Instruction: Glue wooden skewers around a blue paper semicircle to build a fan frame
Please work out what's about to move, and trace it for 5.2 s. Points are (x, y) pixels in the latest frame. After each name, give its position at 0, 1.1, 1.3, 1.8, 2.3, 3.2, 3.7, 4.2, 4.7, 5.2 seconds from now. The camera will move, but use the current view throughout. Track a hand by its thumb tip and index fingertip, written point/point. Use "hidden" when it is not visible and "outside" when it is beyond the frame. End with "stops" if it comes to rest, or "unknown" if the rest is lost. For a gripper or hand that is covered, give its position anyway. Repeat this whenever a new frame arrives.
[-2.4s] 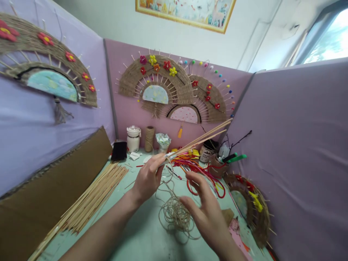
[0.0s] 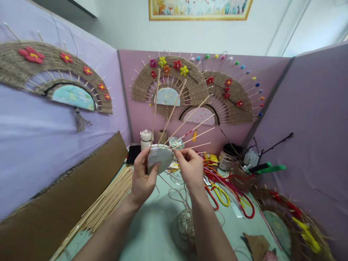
blue paper semicircle with wooden skewers: (161, 157) (151, 154) (154, 156) (162, 162) (169, 164) (163, 159) stops
tangled jute twine: (185, 225) (182, 227) (183, 224) (184, 223) (187, 224) (173, 230) stops
left hand: (158, 164)/(146, 148) (151, 155)/(143, 147) (155, 160)/(150, 149) (162, 167)/(161, 154) (168, 168)/(166, 156) (165, 162)/(163, 153) (168, 167)/(167, 156) (167, 164)/(167, 154) (168, 165)/(168, 154) (169, 166)/(168, 154)
right hand: (175, 149)/(175, 155) (175, 153)/(174, 160) (177, 155)/(177, 160) (183, 160)/(181, 166) (187, 161)/(187, 165) (174, 177)/(171, 168) (160, 181)/(156, 166) (159, 180)/(157, 166) stops

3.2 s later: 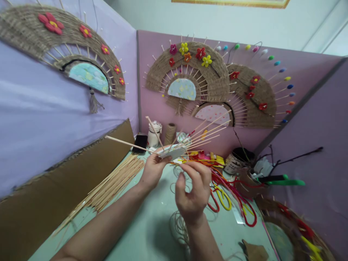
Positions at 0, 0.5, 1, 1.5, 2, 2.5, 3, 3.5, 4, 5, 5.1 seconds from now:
right hand: (183, 173)/(181, 163) (167, 175)/(165, 160) (166, 173)/(166, 160) (167, 172)/(167, 160) (168, 173)/(168, 160) (169, 172)/(168, 161) (170, 172)/(170, 159) (174, 170)/(176, 157) (183, 166)/(189, 154) (181, 166)/(189, 151) (185, 169)/(194, 154)

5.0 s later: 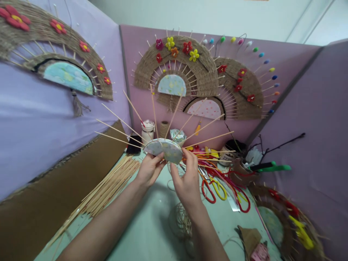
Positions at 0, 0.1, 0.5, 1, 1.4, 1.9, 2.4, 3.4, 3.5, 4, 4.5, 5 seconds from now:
pink hot glue gun: (260, 252) (260, 252) (260, 252) outside (285, 245) (216, 182) (202, 179) (201, 180) (202, 180) (202, 179) (204, 178) (205, 176)
left hand: (166, 152)/(162, 144) (166, 151)/(162, 144) (170, 151)/(163, 141) (173, 153)/(165, 141) (171, 151)/(163, 140) (167, 153)/(163, 145) (172, 158)/(170, 150) (174, 160)/(171, 153) (174, 160)/(171, 153) (174, 160)/(170, 153) (172, 158)/(169, 151) (172, 158)/(168, 151)
right hand: (175, 163)/(182, 148) (180, 166)/(188, 150) (239, 230)/(239, 217) outside (286, 260)/(285, 249) (226, 190)/(207, 190) (205, 188)/(192, 186) (200, 190)/(190, 193) (201, 190)/(191, 193) (201, 189)/(191, 193) (203, 188)/(193, 192) (204, 187)/(193, 193)

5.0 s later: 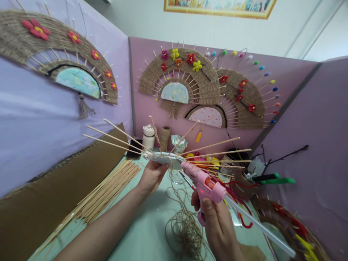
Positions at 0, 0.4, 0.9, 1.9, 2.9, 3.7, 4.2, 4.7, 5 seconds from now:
pink hot glue gun: (205, 185) (206, 185) (207, 183) (208, 182) (208, 182) (224, 206) outside outside outside
left hand: (172, 164)/(168, 156) (171, 163)/(168, 155) (170, 163)/(167, 155) (168, 161)/(164, 154) (165, 159)/(163, 153) (165, 158)/(160, 151) (173, 161)/(166, 149) (171, 160)/(165, 151) (171, 163)/(167, 153)
right hand: (204, 196)/(192, 202) (206, 194)/(193, 199) (206, 193)/(194, 200) (206, 192)/(198, 203) (206, 191)/(199, 204) (223, 220)/(224, 233) outside outside/(268, 248) (191, 191)/(193, 179)

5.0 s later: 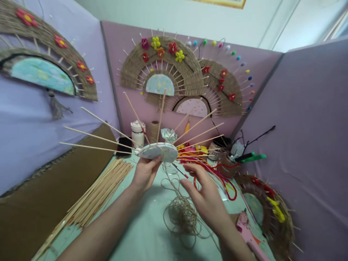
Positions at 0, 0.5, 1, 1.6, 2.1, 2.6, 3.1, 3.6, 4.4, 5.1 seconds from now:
blue paper semicircle with wooden skewers: (158, 152) (163, 155) (166, 158) (167, 158) (167, 158) (167, 157) (167, 157) (167, 158) (162, 155) (165, 160)
tangled jute twine: (182, 215) (184, 212) (184, 213) (184, 213) (184, 211) (185, 211) (186, 210) (186, 210) (187, 210) (186, 213)
left hand: (163, 155)/(158, 147) (168, 158)/(163, 151) (171, 162)/(166, 154) (171, 161)/(167, 154) (171, 161)/(166, 153) (170, 160)/(165, 152) (170, 160)/(165, 152) (170, 160)/(166, 153) (166, 156)/(161, 150) (172, 163)/(167, 153)
right hand: (184, 177)/(184, 167) (179, 160)/(176, 165) (191, 155)/(188, 160) (191, 154)/(189, 159) (189, 154)/(187, 161) (187, 156)/(187, 162) (187, 156)/(186, 163) (187, 157)/(192, 168) (186, 158)/(188, 170) (173, 167)/(175, 148)

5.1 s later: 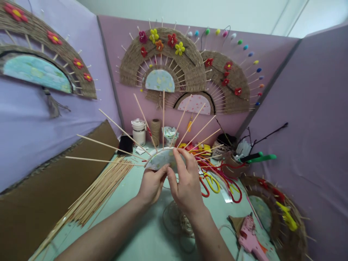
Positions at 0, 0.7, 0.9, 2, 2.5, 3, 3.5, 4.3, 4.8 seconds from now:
blue paper semicircle with wooden skewers: (163, 160) (162, 161) (164, 160) (165, 161) (165, 162) (164, 160) (153, 149) (150, 131) (146, 126)
tangled jute twine: (183, 221) (183, 221) (183, 221) (183, 221) (183, 221) (183, 221) (183, 221) (182, 216) (174, 234)
left hand: (170, 163)/(166, 152) (171, 165)/(167, 155) (171, 164)/(167, 153) (173, 165)/(169, 154) (173, 167)/(170, 155) (170, 163)/(164, 150) (154, 149)/(149, 139) (149, 134)/(147, 126) (143, 131)/(144, 123)
right hand: (170, 168)/(173, 148) (170, 167)/(173, 148) (173, 167)/(181, 146) (173, 168)/(174, 152) (171, 170)/(171, 153) (177, 169)/(178, 152) (180, 163)/(181, 155) (205, 217)/(204, 214) (233, 158)/(221, 170)

